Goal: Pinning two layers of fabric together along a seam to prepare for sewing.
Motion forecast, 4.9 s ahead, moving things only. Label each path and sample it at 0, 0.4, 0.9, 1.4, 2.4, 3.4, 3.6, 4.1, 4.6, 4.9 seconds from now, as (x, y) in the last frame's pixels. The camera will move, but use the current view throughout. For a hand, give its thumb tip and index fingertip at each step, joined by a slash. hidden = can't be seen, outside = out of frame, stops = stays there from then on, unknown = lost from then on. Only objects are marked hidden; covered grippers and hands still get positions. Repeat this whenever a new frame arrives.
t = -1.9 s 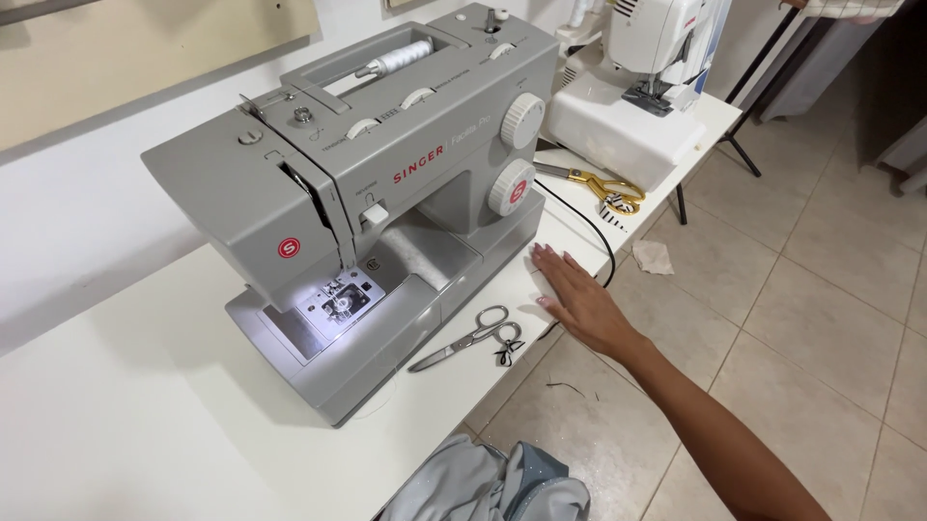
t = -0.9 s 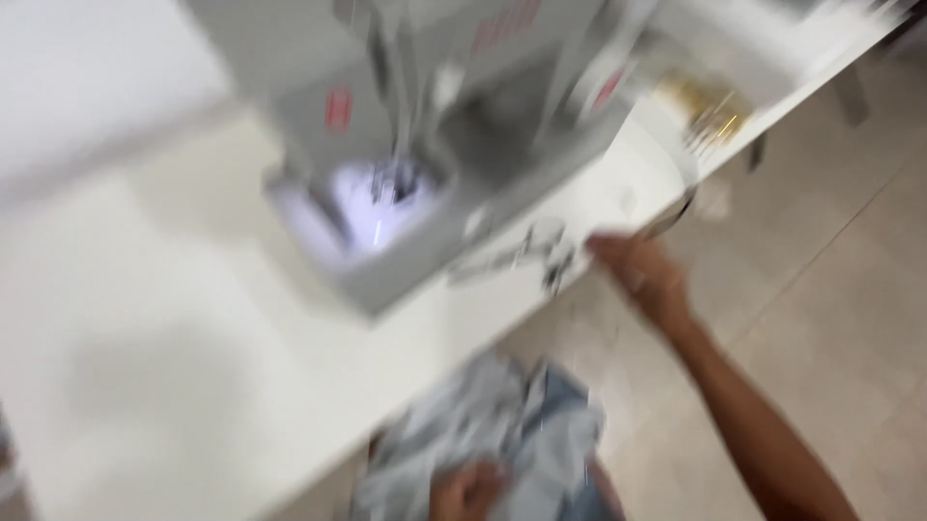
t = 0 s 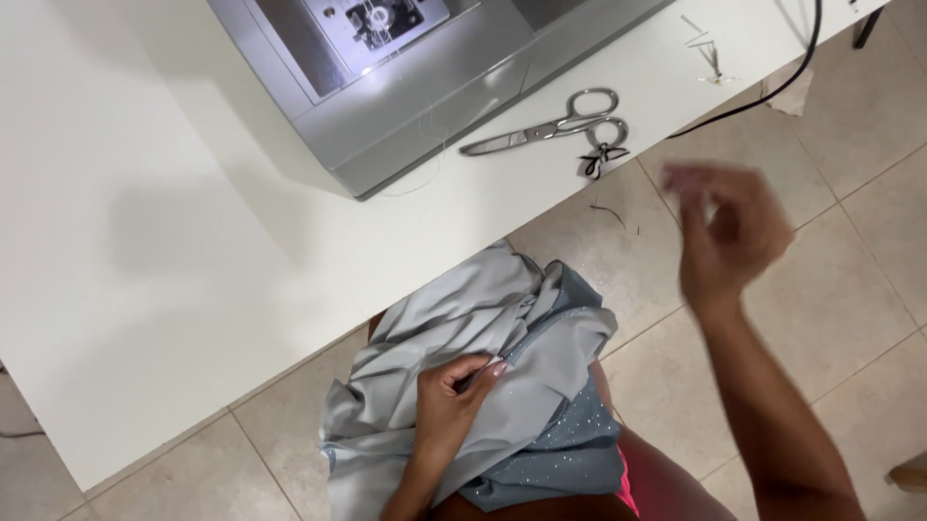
sewing pin: (668, 179) (527, 372) (518, 376) (519, 375) (519, 381) (526, 384) (528, 385) (530, 387) hidden hidden
left hand: (505, 369)/(507, 363) (506, 374)/(500, 365) (505, 373)/(501, 360) (510, 377)/(511, 362) (510, 378)/(514, 377) (513, 386)/(519, 382) (512, 388)/(519, 380) (512, 392)/(520, 382) (519, 390)/(525, 374) (494, 420)/(488, 386)
right hand: (680, 180)/(675, 191) (538, 378)/(534, 367) (527, 382)/(525, 382) (529, 378)/(527, 380) (529, 384)/(525, 384) (532, 386)/(537, 384) (533, 386)/(545, 387) (535, 388)/(543, 387) (529, 400)/(535, 357) (537, 393)/(536, 376)

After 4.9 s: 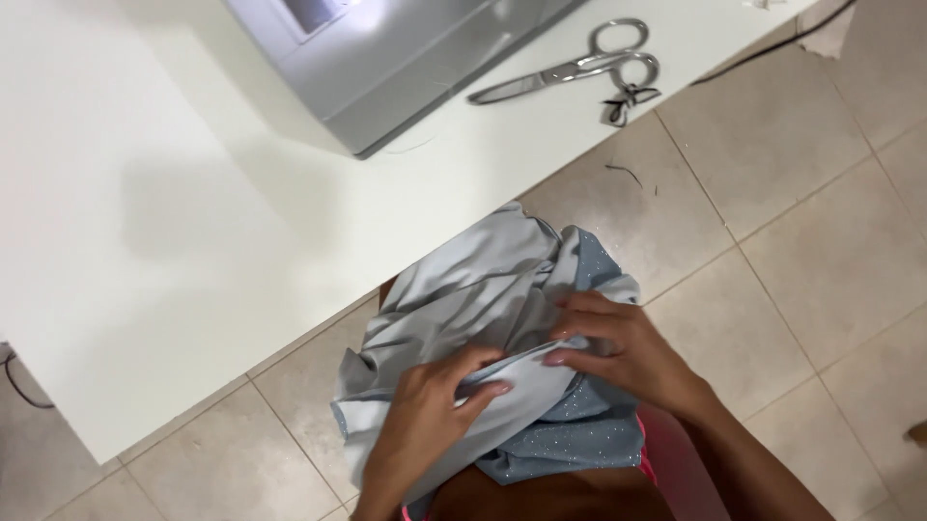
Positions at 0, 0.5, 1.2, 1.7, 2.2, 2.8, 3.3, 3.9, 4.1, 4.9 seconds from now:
sewing pin: hidden hidden hidden hidden hidden hidden hidden (689, 81) (687, 76) (513, 347)
left hand: (506, 390)/(499, 356) (459, 454)/(443, 458) (550, 361)/(537, 324) (563, 332)/(543, 327) (557, 334)/(530, 338) (508, 333)/(509, 338) (508, 333)/(510, 338) (507, 337)/(510, 339) (509, 338)/(512, 339) (509, 339)/(507, 330)
right hand: (551, 364)/(549, 346) (667, 261)/(666, 255) (618, 293)/(609, 290) (627, 295)/(618, 294) (625, 294)/(616, 296) (629, 205)/(618, 189) (789, 80)/(738, 4) (681, 82)/(691, 77) (682, 74)/(692, 79) (521, 359)/(516, 343)

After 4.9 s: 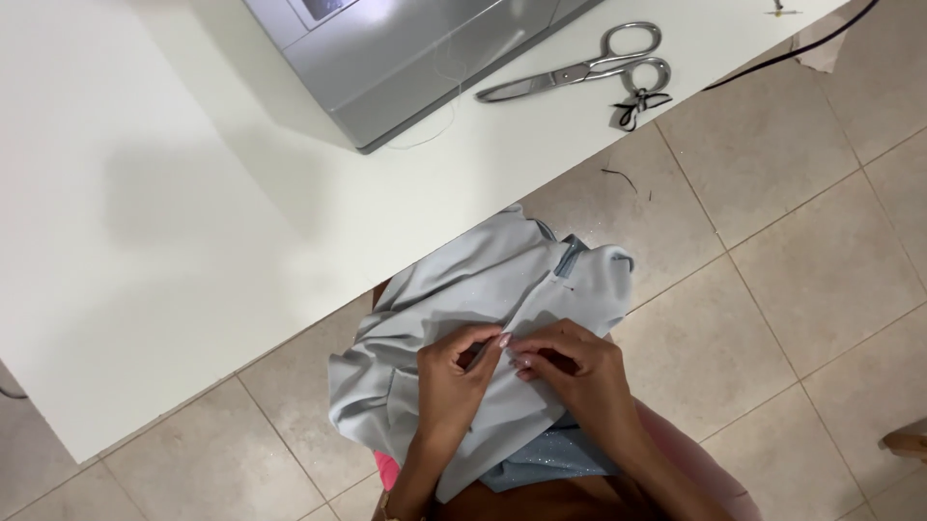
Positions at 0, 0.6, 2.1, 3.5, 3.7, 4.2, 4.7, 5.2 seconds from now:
gray and sparkly blue fabric: (485, 355) (490, 355) (495, 358) (506, 332) (500, 334) (498, 331) (495, 340) (496, 340)
sewing pin: hidden hidden hidden hidden hidden outside outside (832, 9)
left hand: (507, 340)/(505, 331) (522, 353)/(525, 342) (510, 349)/(509, 327) (522, 298)/(525, 297) (520, 297)/(523, 295) (520, 297)/(523, 296) (520, 298)/(522, 293) (518, 293)/(512, 300)
right hand: (519, 361)/(514, 345) (516, 353)/(548, 344) (534, 343)/(513, 307) (834, 59)/outside (825, 64)/outside (824, 51)/outside (815, 6)/outside (821, 11)/(835, 11)

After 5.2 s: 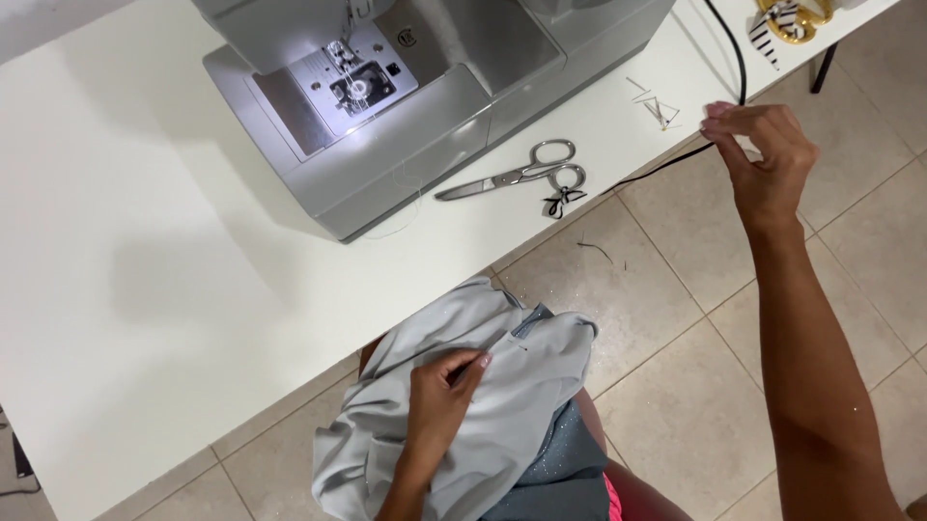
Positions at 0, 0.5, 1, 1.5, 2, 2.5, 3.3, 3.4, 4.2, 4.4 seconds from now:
sewing pin: (705, 126) (709, 120) (496, 370) (505, 381) (502, 380) (490, 376) (500, 383) (506, 380) (499, 379) (498, 381)
left hand: (488, 360)/(484, 367) (495, 366)/(494, 368) (492, 376)/(490, 359) (497, 382)/(491, 358) (495, 382)/(489, 359) (487, 372)/(485, 352) (497, 372)/(489, 361) (498, 372)/(491, 360) (490, 369)/(479, 340) (491, 368)/(479, 347)
right hand: (699, 127)/(706, 128) (730, 115)/(721, 121) (504, 370)/(503, 348) (517, 379)/(511, 372) (512, 379)/(510, 374) (504, 383)/(501, 385) (503, 390)/(525, 380) (504, 388)/(531, 376) (504, 380)/(544, 382) (504, 382)/(544, 384)

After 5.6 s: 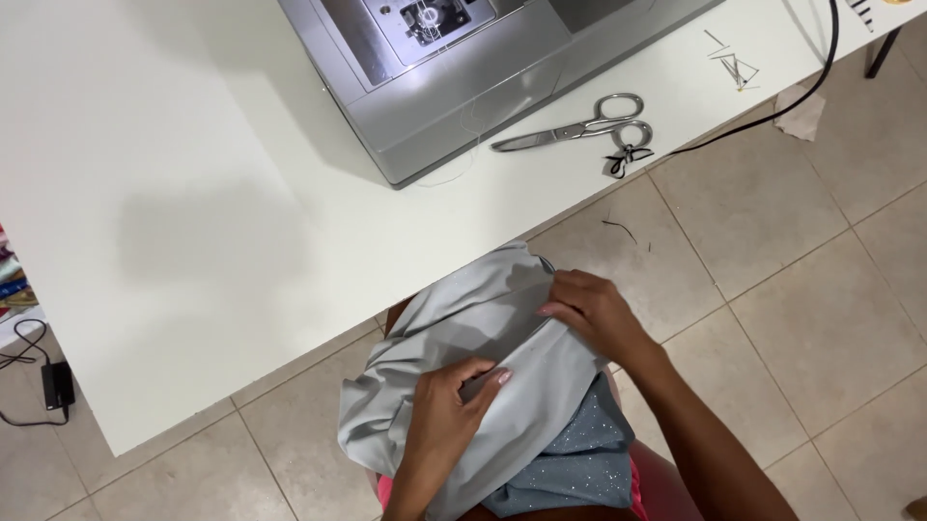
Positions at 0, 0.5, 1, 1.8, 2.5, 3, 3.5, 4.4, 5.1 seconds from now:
gray and sparkly blue fabric: (492, 388) (491, 374) (497, 353) (497, 355) (496, 356) (484, 380) stops
sewing pin: hidden hidden hidden (744, 83) (720, 110) (645, 230) (497, 369) stops
left hand: (507, 373)/(504, 378) (506, 360)/(498, 345) (501, 353)/(496, 346) (502, 352)/(496, 347) (500, 353)/(496, 349) (505, 355)/(500, 345) (489, 360)/(491, 349) stops
right hand: (538, 310)/(554, 314) (567, 272)/(573, 270) (759, 113)/(756, 69) (763, 141)/(746, 87) (694, 136)/(704, 126) (684, 215)/(692, 220) (502, 372)/(503, 347) (501, 377)/(506, 380) (492, 378)/(521, 381)

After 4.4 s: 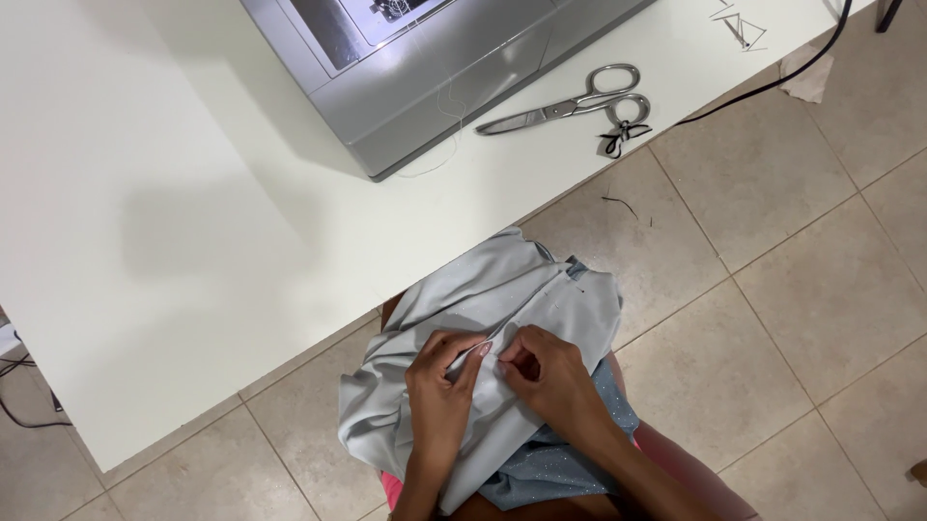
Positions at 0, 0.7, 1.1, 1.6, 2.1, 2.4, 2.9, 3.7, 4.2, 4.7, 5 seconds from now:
gray and sparkly blue fabric: (490, 370) (488, 371) (486, 371) (486, 378) (487, 379) (486, 381) (487, 378) (490, 382) (489, 372) (495, 362) (490, 346)
left hand: (484, 348)/(490, 339) (485, 351)/(488, 336) (488, 356)/(482, 331) (472, 381)/(474, 381) (471, 389)/(464, 369) (467, 386)/(451, 385) (459, 381)/(453, 379) (564, 449)/(562, 443) (485, 373)/(487, 373) (482, 364)/(486, 364) (481, 360)/(481, 359)
right hand: (502, 365)/(506, 369) (492, 367)/(522, 369) (497, 364)/(536, 368) (499, 367)/(501, 349) (512, 368)/(510, 353) (513, 357)/(512, 345) (520, 354)/(517, 342) (622, 389)/(614, 383) (519, 336)/(524, 330) (811, 77)/(804, 52) (754, 56)/(755, 19)

